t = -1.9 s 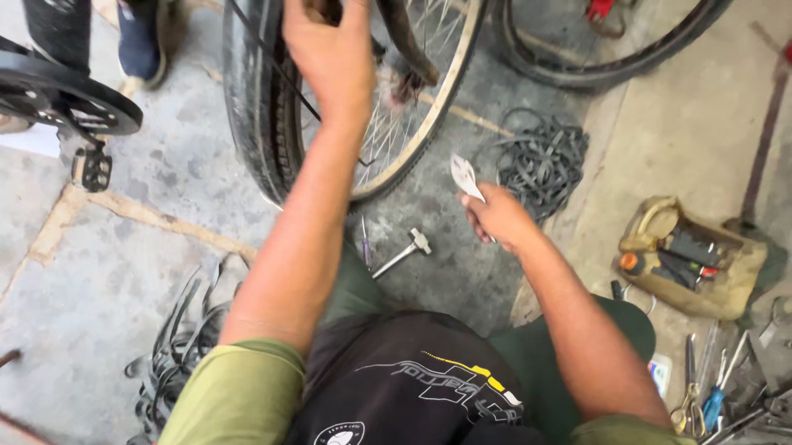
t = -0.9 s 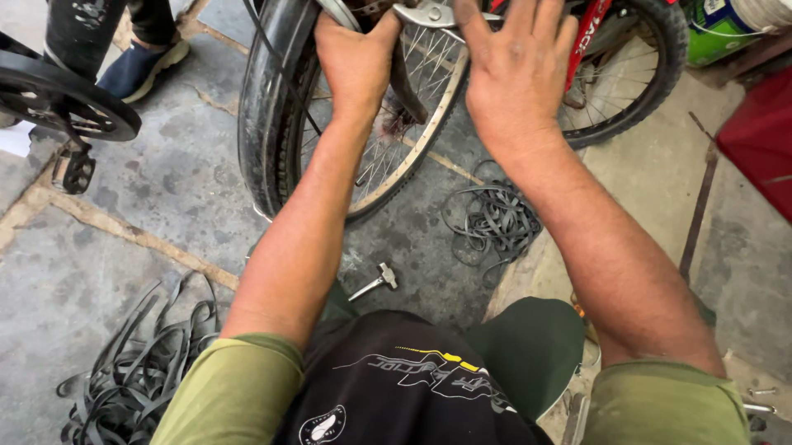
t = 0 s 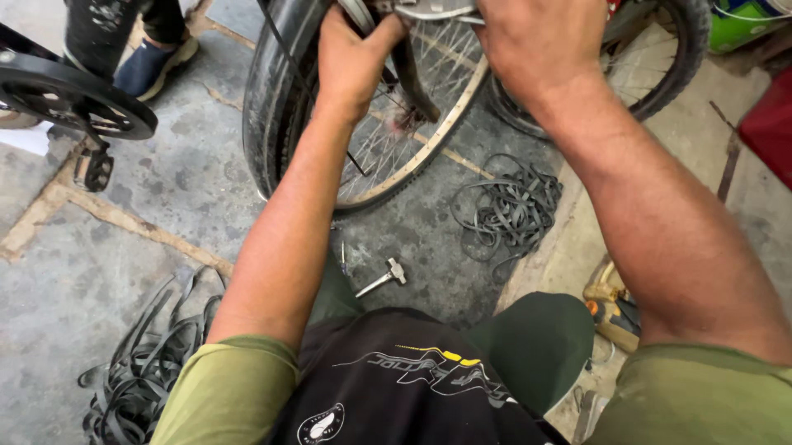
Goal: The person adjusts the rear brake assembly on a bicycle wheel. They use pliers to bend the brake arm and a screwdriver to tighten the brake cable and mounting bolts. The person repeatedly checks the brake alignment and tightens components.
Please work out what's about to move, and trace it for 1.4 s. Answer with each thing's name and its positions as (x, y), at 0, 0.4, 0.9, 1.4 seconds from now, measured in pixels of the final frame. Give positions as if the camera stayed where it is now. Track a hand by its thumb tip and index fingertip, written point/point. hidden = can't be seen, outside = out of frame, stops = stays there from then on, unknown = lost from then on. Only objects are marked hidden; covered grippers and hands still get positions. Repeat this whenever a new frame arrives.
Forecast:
silver slip-joint pliers: (454, 10) (466, 19) (462, 19) (432, 5)
black bicycle's wheel with fork, mudguard and brake: (374, 99) (382, 86) (371, 81) (351, 87)
left hand: (402, 20)/(388, 12) (396, 18)/outside outside/(395, 1) outside
right hand: (503, 14)/(495, 11) (503, 23)/(513, 25) (504, 22)/(510, 21) (456, 46)/(458, 39)

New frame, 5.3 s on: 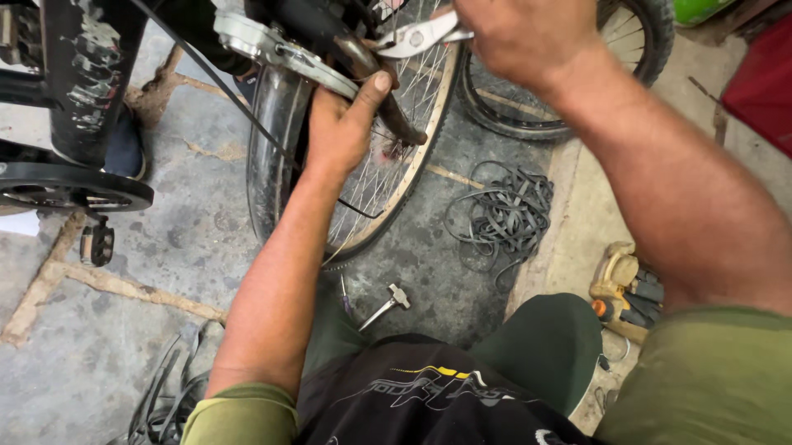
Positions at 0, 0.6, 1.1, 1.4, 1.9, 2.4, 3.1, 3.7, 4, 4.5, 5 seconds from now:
silver slip-joint pliers: (436, 32) (441, 50) (434, 51) (464, 48) hidden hidden (430, 73) (408, 103) (400, 92) (399, 87) (406, 55)
left hand: (383, 79)/(372, 54) (387, 78)/(377, 53) (384, 76)/(383, 66) (390, 68)/(382, 52) (396, 66)/(387, 45) (394, 70)/(385, 56) (406, 85)/(387, 74) (405, 85)/(384, 70) (399, 76)/(383, 64) (399, 70)/(385, 61) (391, 67)/(386, 55)
right hand: (483, 12)/(487, 18) (462, 35)/(490, 45) (468, 52)/(471, 47) (481, 63)/(466, 44) unknown

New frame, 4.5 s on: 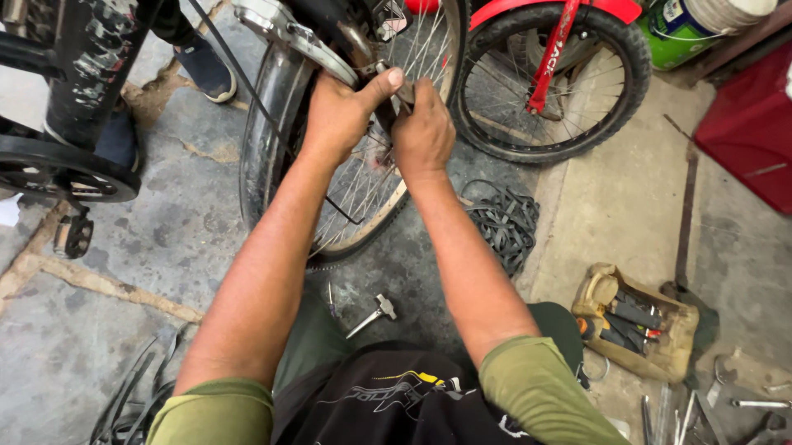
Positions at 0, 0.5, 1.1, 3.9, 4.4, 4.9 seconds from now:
silver slip-joint pliers: (397, 96) (406, 66) (403, 81) hidden (416, 329) (416, 329)
right hand: (410, 96)/(417, 84) (419, 98)/(417, 58) (414, 105)/(410, 60) (577, 408)/(579, 401) (553, 351)/(549, 350) (509, 209)/(516, 204)

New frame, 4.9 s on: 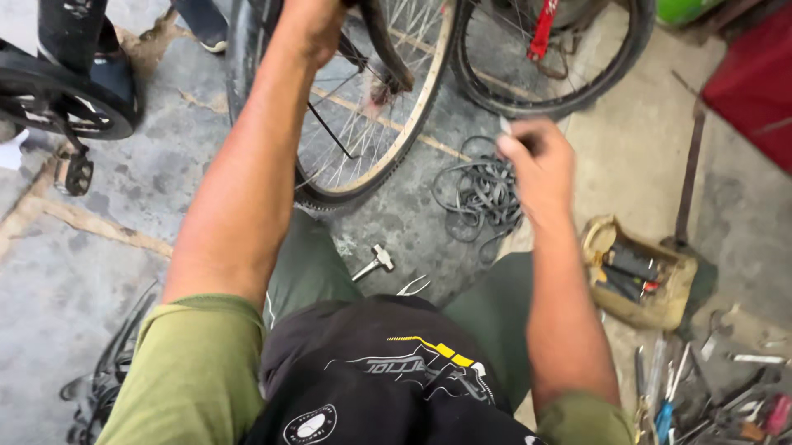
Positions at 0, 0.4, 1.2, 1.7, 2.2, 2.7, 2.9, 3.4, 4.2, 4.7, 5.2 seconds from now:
small silver bolt: (505, 126) outside outside outside outside outside outside outside stops
right hand: (508, 146)/(515, 140) (388, 11)/(388, 0) outside outside outside outside outside outside outside outside outside

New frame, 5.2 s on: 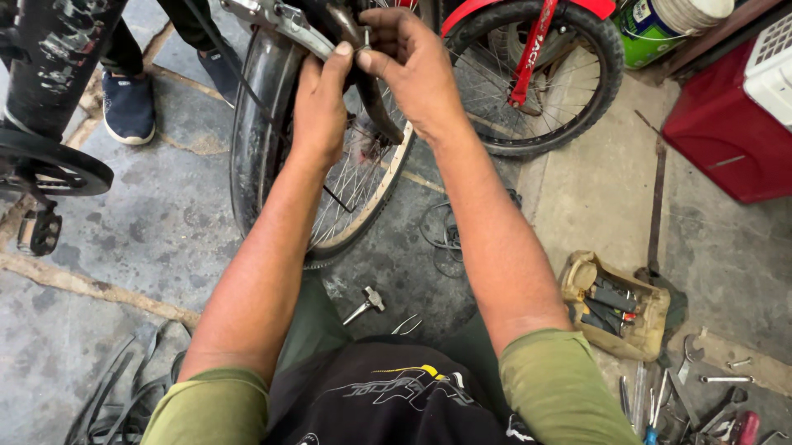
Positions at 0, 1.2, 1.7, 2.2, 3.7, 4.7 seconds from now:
small silver bolt: (366, 38) hidden hidden hidden (341, 64) (336, 57)
black bicycle's wheel with fork, mudguard and brake: (337, 130) (379, 135) (387, 139) (395, 142) (348, 128) (351, 104)
left hand: (341, 49)/(348, 37) (359, 53)/(354, 48) unknown
right hand: (360, 60)/(363, 19) (546, 215)/(551, 205) (543, 381)/(549, 379) (573, 323)/(577, 324) (346, 28)/(361, 61) (369, 62)/(373, 13)

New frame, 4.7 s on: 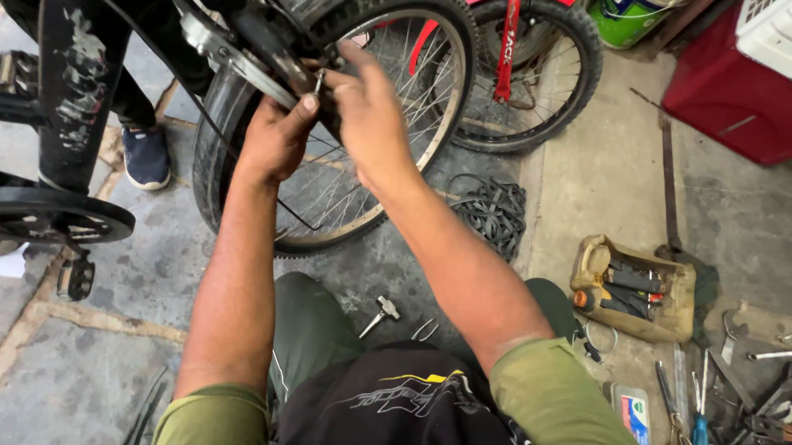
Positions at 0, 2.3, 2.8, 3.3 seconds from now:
black bicycle's wheel with fork, mudguard and brake: (337, 124) hidden hidden (389, 260)

